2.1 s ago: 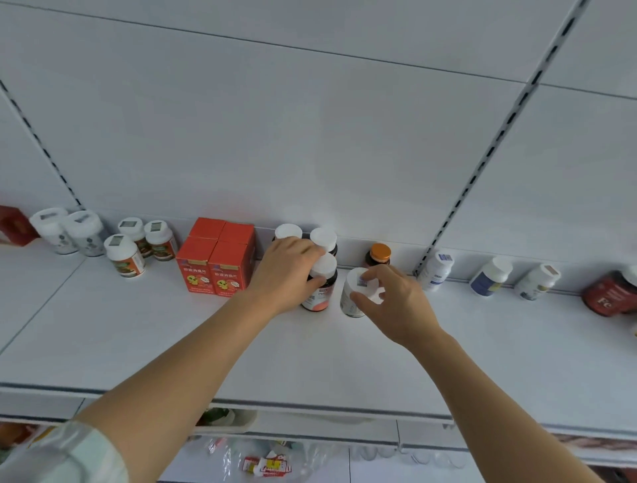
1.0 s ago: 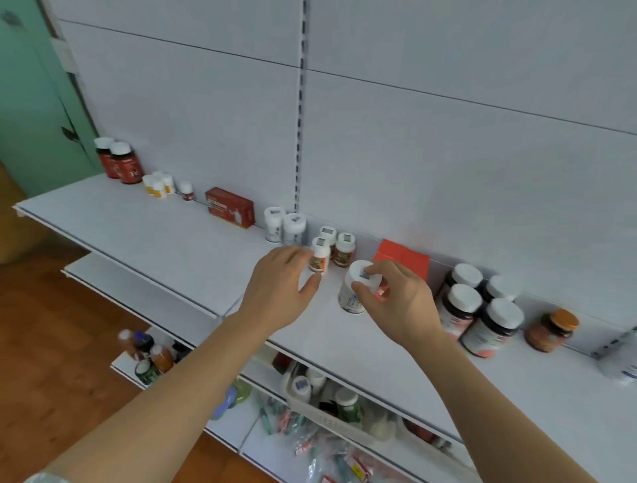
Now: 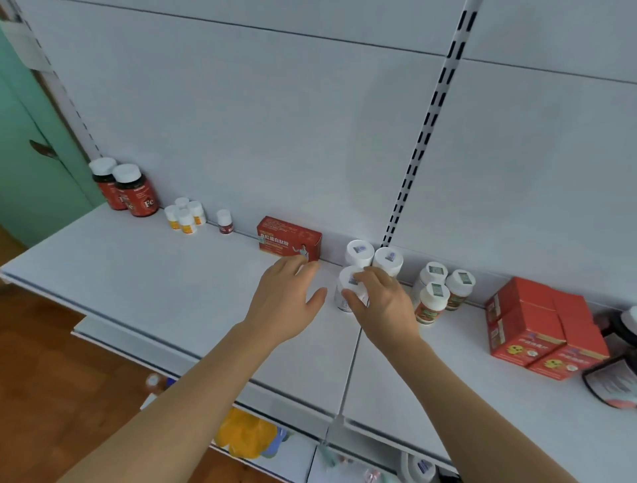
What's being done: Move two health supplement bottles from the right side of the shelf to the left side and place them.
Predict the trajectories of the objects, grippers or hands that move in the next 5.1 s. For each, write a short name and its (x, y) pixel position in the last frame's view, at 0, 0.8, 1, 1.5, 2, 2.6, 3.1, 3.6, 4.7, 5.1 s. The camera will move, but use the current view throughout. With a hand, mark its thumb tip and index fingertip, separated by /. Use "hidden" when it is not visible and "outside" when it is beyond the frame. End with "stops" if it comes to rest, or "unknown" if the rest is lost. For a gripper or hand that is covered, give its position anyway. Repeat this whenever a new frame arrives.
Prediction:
left hand: (323, 287)/(316, 262) (317, 284)/(316, 265) (321, 285)/(322, 265) (399, 309)/(402, 277) outside outside outside outside outside outside
right hand: (348, 293)/(356, 282) (347, 294)/(354, 273) (346, 294)/(354, 271) (433, 338)/(459, 316) outside outside outside outside outside outside

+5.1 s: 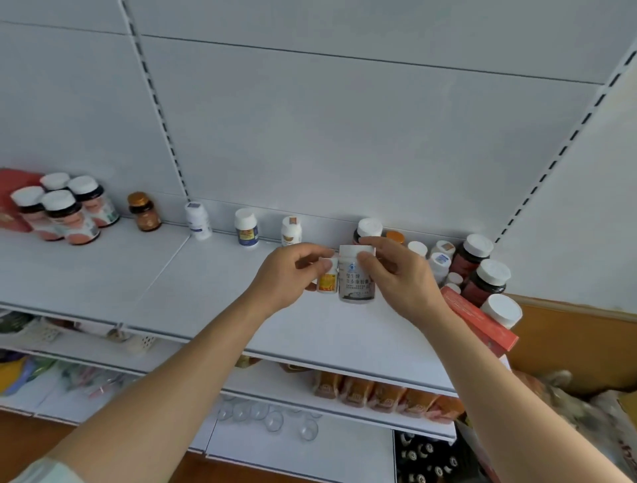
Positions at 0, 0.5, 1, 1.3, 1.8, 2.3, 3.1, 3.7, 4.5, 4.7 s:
white supplement jar with grey label: (355, 274) (193, 284) (63, 266) (11, 236) outside outside outside outside stops
small white bottle with yellow label: (327, 276) (172, 288) (44, 275) outside outside outside outside outside outside outside
left hand: (327, 261)/(333, 251) (164, 273)/(170, 264) (33, 260)/(37, 253) outside outside outside outside outside outside outside
right hand: (365, 253)/(362, 240) (184, 270)/(192, 252) (46, 250)/(57, 234) outside/(2, 210) outside outside outside outside outside outside

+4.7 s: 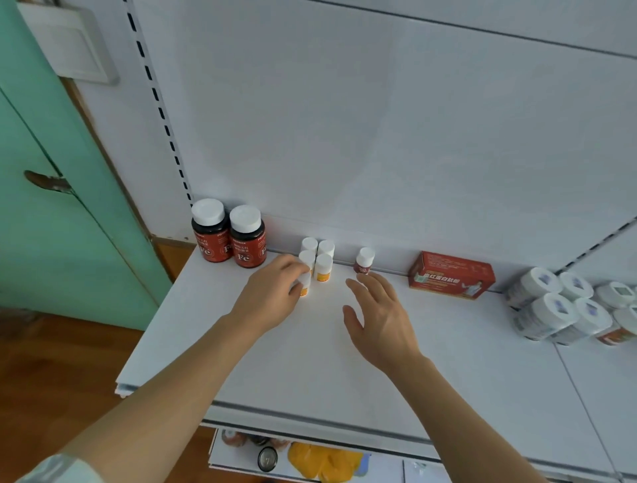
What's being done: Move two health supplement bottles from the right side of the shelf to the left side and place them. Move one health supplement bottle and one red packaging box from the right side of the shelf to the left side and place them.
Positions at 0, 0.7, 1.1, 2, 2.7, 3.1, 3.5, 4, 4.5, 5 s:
left hand: (296, 285)/(305, 270) (299, 284)/(306, 270) (348, 282)/(346, 260) outside outside outside outside outside outside outside
right hand: (350, 307)/(354, 282) (352, 308)/(358, 285) (387, 311)/(405, 285) outside outside outside outside outside outside outside

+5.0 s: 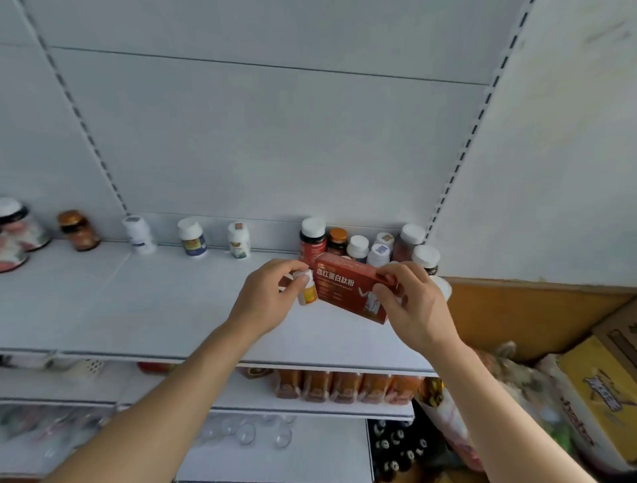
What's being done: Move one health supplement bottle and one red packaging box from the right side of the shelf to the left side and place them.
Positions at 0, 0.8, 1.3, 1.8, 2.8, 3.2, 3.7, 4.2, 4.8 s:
small white bottle with yellow label: (306, 287) outside outside outside outside outside outside outside outside
flat red packaging box: (351, 288) (3, 318) outside outside outside outside outside outside outside
left hand: (304, 275)/(307, 267) outside outside outside outside outside outside outside outside
right hand: (378, 286)/(379, 271) (18, 320)/(21, 297) outside outside outside outside outside outside outside

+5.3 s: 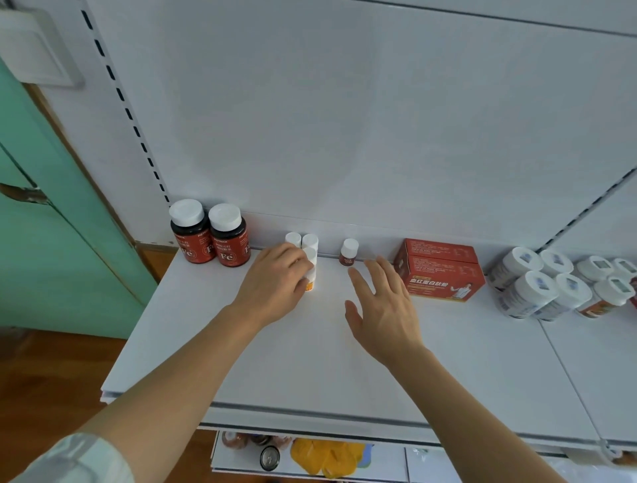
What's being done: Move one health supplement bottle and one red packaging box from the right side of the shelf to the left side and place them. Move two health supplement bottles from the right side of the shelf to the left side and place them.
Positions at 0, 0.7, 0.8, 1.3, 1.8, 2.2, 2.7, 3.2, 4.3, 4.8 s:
left hand: (301, 277)/(302, 271) (363, 276)/(351, 256) (394, 284)/(381, 257) outside outside outside outside outside outside outside
right hand: (353, 301)/(359, 271) (391, 305)/(405, 280) (420, 310)/(436, 285) outside outside outside outside outside outside outside

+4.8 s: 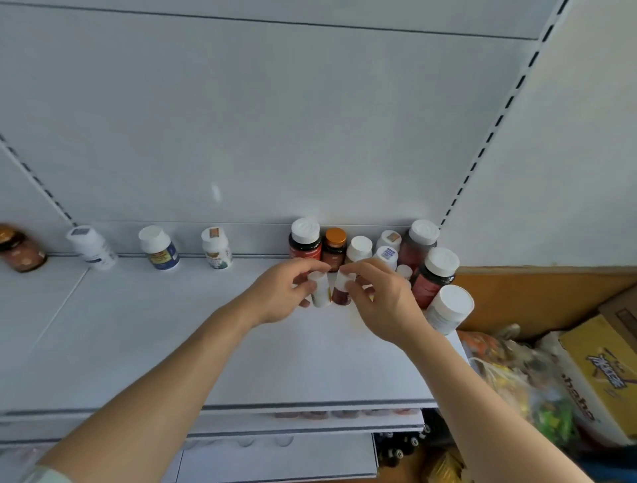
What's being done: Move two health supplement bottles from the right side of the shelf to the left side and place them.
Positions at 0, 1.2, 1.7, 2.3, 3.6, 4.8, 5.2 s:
small white bottle with yellow label: (320, 289) (29, 368) outside outside outside outside outside
small dark red bottle with white cap: (342, 288) (36, 372) outside outside outside outside outside
left hand: (312, 280)/(328, 267) (13, 367)/(20, 339) outside outside outside outside outside
right hand: (353, 282)/(343, 269) (41, 360)/(34, 348) outside outside outside outside outside

